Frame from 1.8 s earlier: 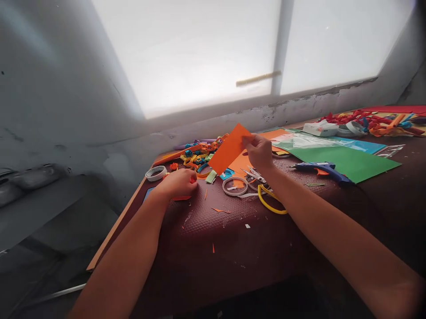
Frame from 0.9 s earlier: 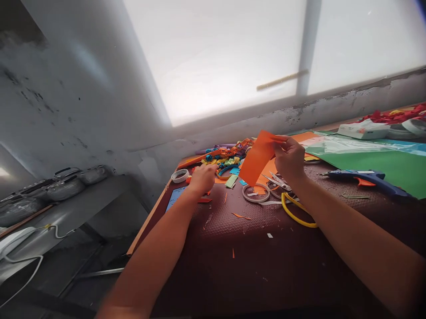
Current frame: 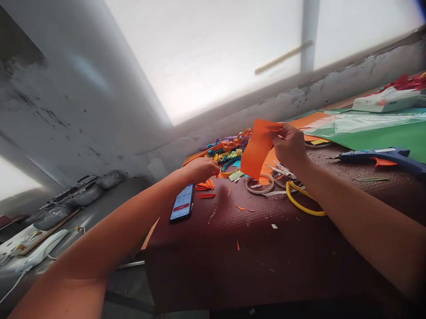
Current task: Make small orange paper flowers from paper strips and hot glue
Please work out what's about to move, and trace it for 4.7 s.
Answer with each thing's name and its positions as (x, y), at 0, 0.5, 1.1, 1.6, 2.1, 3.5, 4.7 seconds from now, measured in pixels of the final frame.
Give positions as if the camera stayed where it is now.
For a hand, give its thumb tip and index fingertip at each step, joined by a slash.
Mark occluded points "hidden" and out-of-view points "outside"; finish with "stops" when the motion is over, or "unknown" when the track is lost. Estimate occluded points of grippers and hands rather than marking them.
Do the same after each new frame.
small orange paper rectangle: (258, 148) (265, 128) (246, 149) (245, 155) stops
bunch of orange paper petals: hidden hidden (163, 156) (175, 157) (200, 164) (204, 163) (206, 167)
left hand: (211, 174)/(215, 180) (204, 177)/(210, 179) (168, 159)/(168, 148) (181, 159)/(182, 158) (205, 172)/(202, 159) (201, 165)/(199, 162) (206, 170)/(206, 166)
right hand: (268, 132)/(265, 130) (277, 127)/(271, 122) (232, 173)/(232, 172) (209, 192)/(210, 193) (213, 163)/(211, 163) (208, 163)/(206, 160) (208, 171)/(208, 166)

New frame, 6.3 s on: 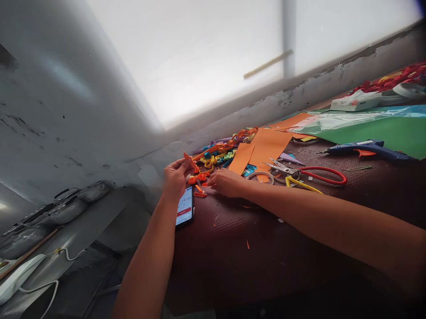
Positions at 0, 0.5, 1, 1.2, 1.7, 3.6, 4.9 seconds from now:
bunch of orange paper petals: (189, 160) (209, 162) (207, 164) (196, 173) hidden (208, 161) (209, 161)
left hand: (194, 158)/(192, 159) (210, 168)/(204, 167) (207, 167)/(199, 167) (200, 178)/(199, 174) unknown
right hand: (209, 188)/(210, 190) (213, 158)/(211, 154) (209, 166)/(209, 162) (213, 162)/(212, 156) (214, 165)/(214, 160) (209, 155)/(207, 157) (213, 163)/(206, 162)

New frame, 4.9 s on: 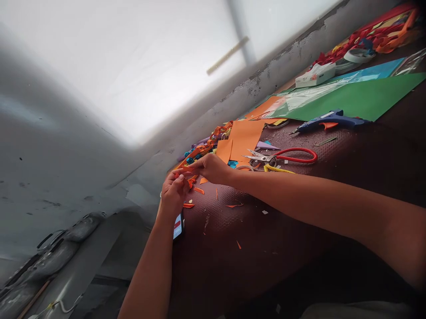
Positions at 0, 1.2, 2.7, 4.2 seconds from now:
bunch of orange paper petals: (186, 171) (185, 190) (184, 175) (183, 180)
left hand: (185, 174)/(184, 173) (192, 199)/(185, 201) (185, 176)/(183, 177) (193, 176)/(188, 181)
right hand: (192, 172)/(185, 172) (195, 180)/(190, 182) (185, 181)/(187, 175) (189, 178)/(196, 182)

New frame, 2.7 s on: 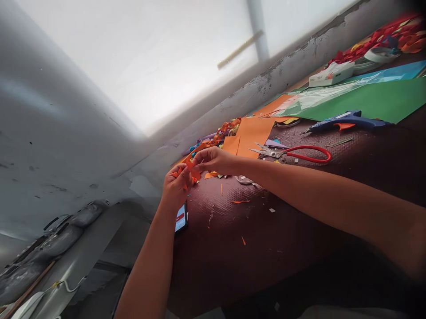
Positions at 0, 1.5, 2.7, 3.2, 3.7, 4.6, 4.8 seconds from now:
right hand: (192, 173)/(194, 168) (196, 170)/(202, 176) (194, 169)/(197, 165) (192, 179)/(195, 177) (192, 178)/(197, 172) stops

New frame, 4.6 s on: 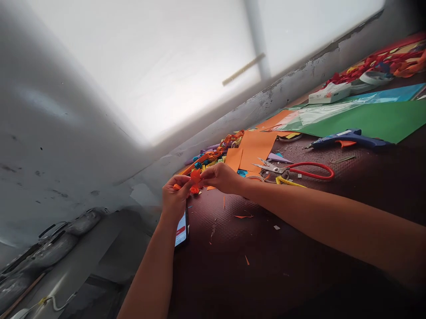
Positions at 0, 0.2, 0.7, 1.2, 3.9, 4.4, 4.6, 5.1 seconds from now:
right hand: (199, 184)/(201, 185) (200, 183)/(201, 183) (199, 185)/(199, 185) (200, 182)/(202, 183) (198, 178)/(199, 175) (199, 175)/(198, 175) (200, 174)/(196, 172) (201, 174)/(199, 179)

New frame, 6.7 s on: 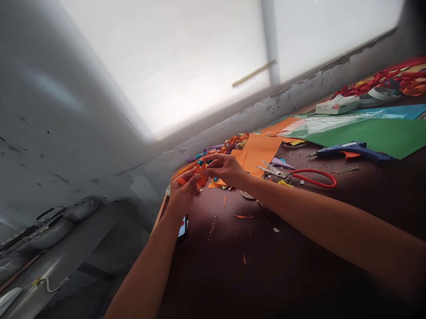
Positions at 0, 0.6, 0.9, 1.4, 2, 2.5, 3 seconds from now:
left hand: (201, 174)/(201, 167) (202, 176)/(200, 175) (203, 175)/(202, 173) (207, 176)/(206, 174) (200, 173)/(203, 173) (204, 174)/(200, 169) (209, 178)/(206, 175)
right hand: (202, 175)/(201, 162) (202, 177)/(203, 172) (200, 179)/(206, 176) (202, 175)/(207, 175) (206, 174)/(207, 180) stops

